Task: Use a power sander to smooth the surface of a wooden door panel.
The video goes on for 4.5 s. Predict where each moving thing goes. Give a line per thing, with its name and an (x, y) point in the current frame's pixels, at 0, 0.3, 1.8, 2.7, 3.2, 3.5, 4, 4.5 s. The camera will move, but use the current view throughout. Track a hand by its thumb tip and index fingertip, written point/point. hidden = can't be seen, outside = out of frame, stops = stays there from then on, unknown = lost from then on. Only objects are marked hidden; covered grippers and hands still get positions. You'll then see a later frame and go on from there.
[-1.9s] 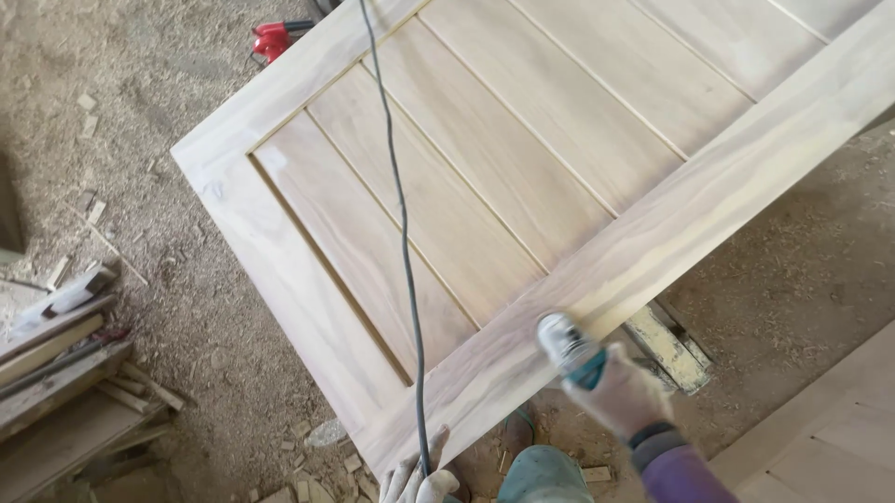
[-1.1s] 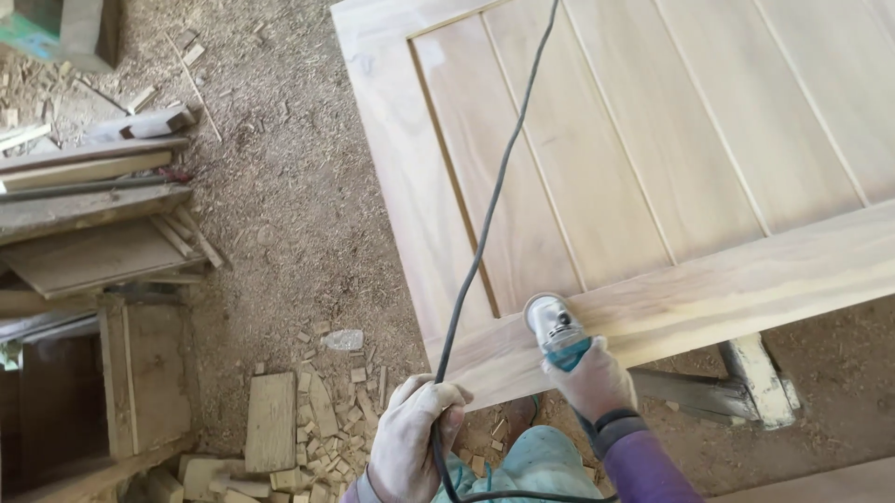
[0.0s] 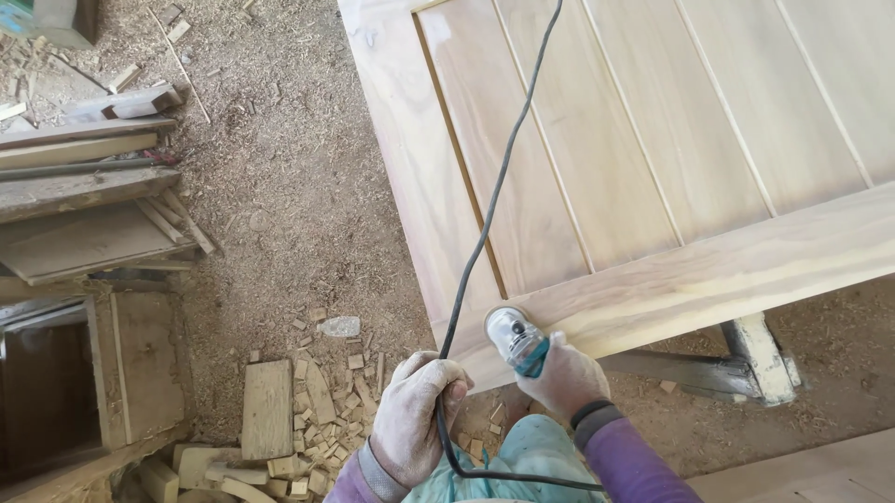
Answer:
teal and silver corded power sander: (520, 345) (572, 322) (535, 337) (580, 355) (491, 366) (501, 368) (623, 352) (750, 324)
left hand: (464, 383)/(462, 384) (461, 380)/(460, 381) (458, 372)/(460, 367) (473, 378)/(472, 371) (468, 371)/(474, 365) (470, 371)/(475, 364) (470, 426)/(475, 387) (471, 408)/(467, 389)
right hand: (520, 372)/(553, 348) (564, 350)/(603, 339) (525, 362)/(562, 351) (567, 382)/(607, 370) (486, 394)/(518, 376) (507, 397)/(533, 374) (616, 381)/(658, 363) (723, 338)/(776, 351)

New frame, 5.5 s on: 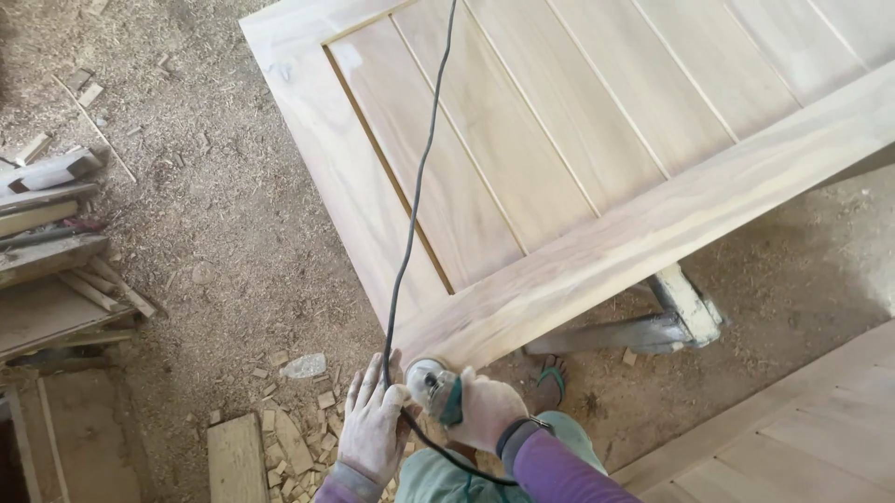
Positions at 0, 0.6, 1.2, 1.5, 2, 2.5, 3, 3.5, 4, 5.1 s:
teal and silver corded power sander: (439, 393) (594, 295) (711, 242) (779, 207) (671, 278) (523, 350) (594, 299) (729, 226) (642, 247) (566, 283)
left hand: (413, 410)/(406, 396) (508, 385)/(497, 374) (564, 358)/(547, 342) (552, 361)/(535, 348) (538, 357)/(522, 352) (488, 383)/(480, 369) (497, 372)/(485, 367) (531, 355)/(518, 344) (503, 356)/(498, 345) (490, 357)/(488, 346)
right hand: (452, 426)/(473, 373) (609, 319)/(627, 290) (709, 270)/(737, 257) (756, 223)/(799, 233) (659, 296)/(697, 292) (536, 379)/(556, 349) (599, 321)/(617, 303) (712, 245)/(738, 245) (634, 271)/(660, 259) (577, 307)/(594, 274)

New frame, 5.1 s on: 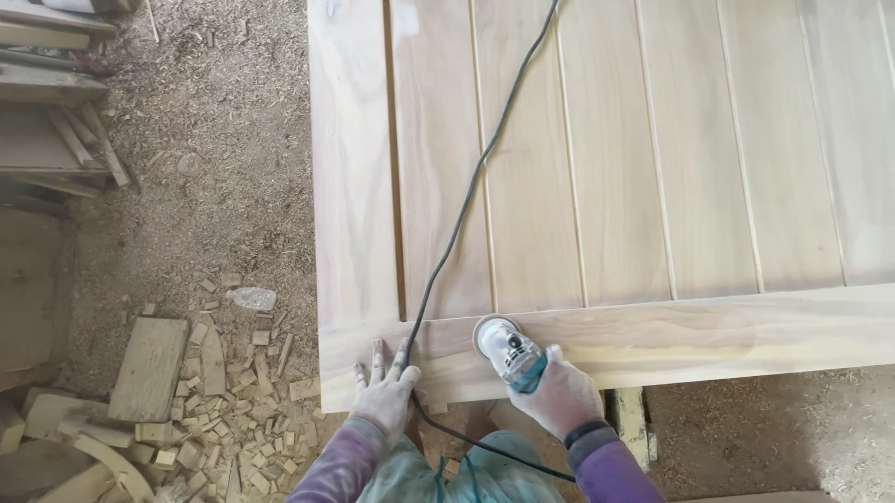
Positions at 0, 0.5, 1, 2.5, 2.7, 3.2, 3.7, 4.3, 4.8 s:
teal and silver corded power sander: (513, 356) (576, 354) (658, 334) (437, 377) (498, 362) (573, 351) (626, 343) (579, 329) (430, 350)
left hand: (408, 395)/(412, 383) (439, 398)/(430, 385) (440, 398)/(445, 376) (363, 386)/(366, 367) (391, 389)/(392, 378) (428, 393)/(418, 380) (435, 390)/(425, 375) (416, 373)/(415, 361) (387, 350)/(391, 337)
right hand: (513, 386)/(546, 359) (567, 385)/(606, 367) (634, 357)/(660, 358) (434, 407)/(465, 388) (490, 391)/(525, 374) (560, 381)/(605, 372) (608, 366)/(644, 367) (558, 353)/(590, 351) (439, 393)/(471, 347)

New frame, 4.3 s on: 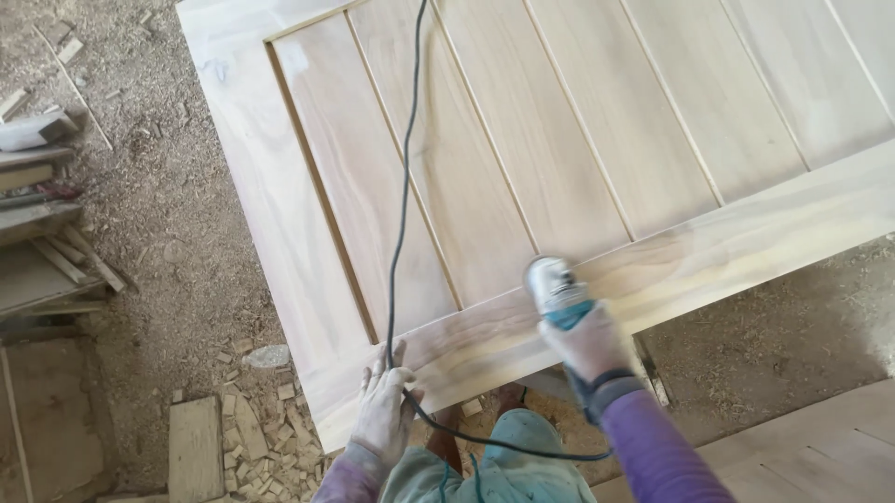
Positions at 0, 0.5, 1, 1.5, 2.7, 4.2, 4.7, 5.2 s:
teal and silver corded power sander: (561, 298) (424, 364) (543, 307) (613, 267) (593, 295) (776, 186) (643, 264) (607, 330)
left hand: (416, 391)/(412, 379) (384, 376)/(384, 363) (439, 362)/(435, 351) (444, 362)/(438, 354) (481, 382)/(471, 365) (600, 338)/(596, 328) (563, 353)/(554, 340) (516, 362)/(507, 352)
right hand: (547, 328)/(578, 316) (445, 402)/(463, 348) (550, 336)/(582, 313) (604, 293)/(632, 289) (601, 321)/(630, 301) (757, 210)/(769, 210) (640, 290)/(668, 274) (622, 359)/(640, 326)

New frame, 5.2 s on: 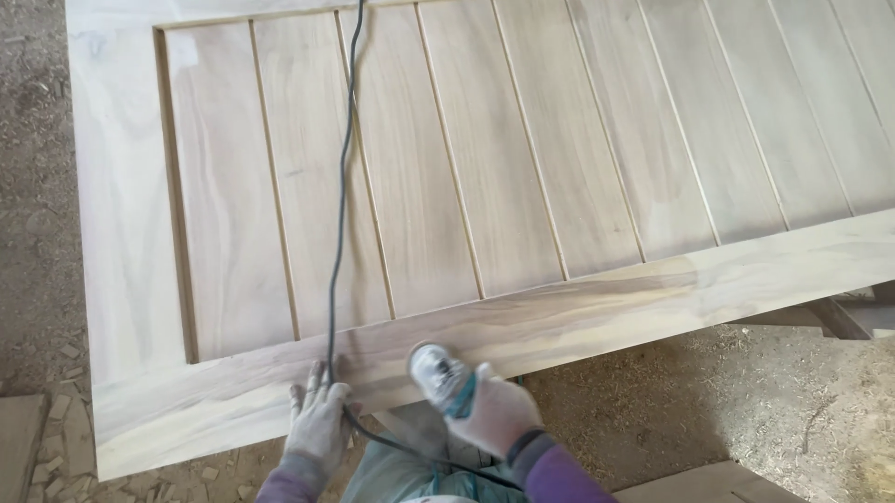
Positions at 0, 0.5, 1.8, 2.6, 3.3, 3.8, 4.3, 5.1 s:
teal and silver corded power sander: (446, 383) (588, 342) (567, 335) (387, 374) (551, 376) (665, 366) (772, 339) (617, 355)
left hand: (355, 404)/(349, 392) (450, 385)/(440, 374) (415, 389)/(393, 391) (332, 387)/(321, 391) (440, 392)/(426, 389) (495, 391)/(478, 379) (501, 397)/(484, 382) (445, 393)/(435, 382)
right hand: (452, 416)/(481, 383) (578, 372)/(616, 359) (543, 359)/(589, 355) (392, 408)/(424, 371) (545, 409)/(581, 389) (644, 391)/(681, 387) (742, 345)/(756, 348) (593, 377)/(637, 376)

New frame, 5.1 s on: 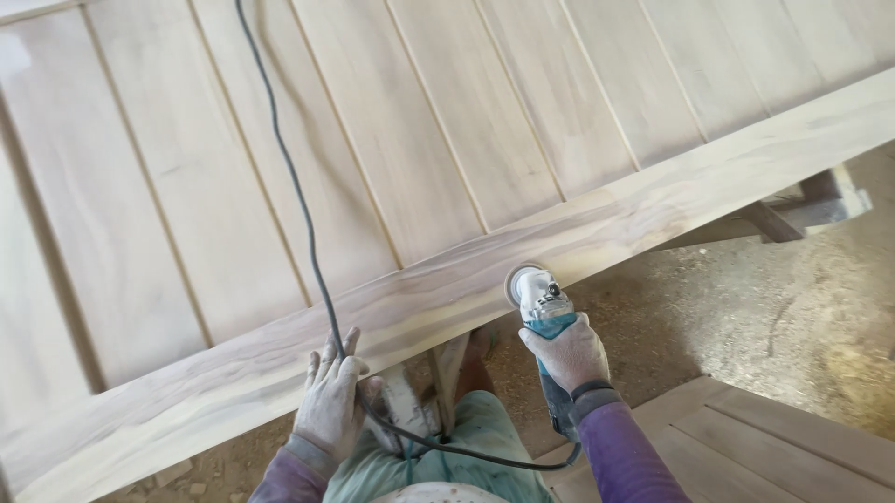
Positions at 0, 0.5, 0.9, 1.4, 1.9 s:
teal and silver corded power sander: (545, 307) (429, 336) (335, 384) (508, 289) (689, 207)
left hand: (375, 379)/(364, 371) (321, 380)/(311, 353) (286, 384)/(265, 352) (368, 357)/(352, 323) (522, 281)/(505, 252)
right hand: (524, 334)/(567, 324) (426, 369)/(462, 341) (362, 415)/(381, 366) (497, 318)/(526, 303) (671, 230)/(682, 225)

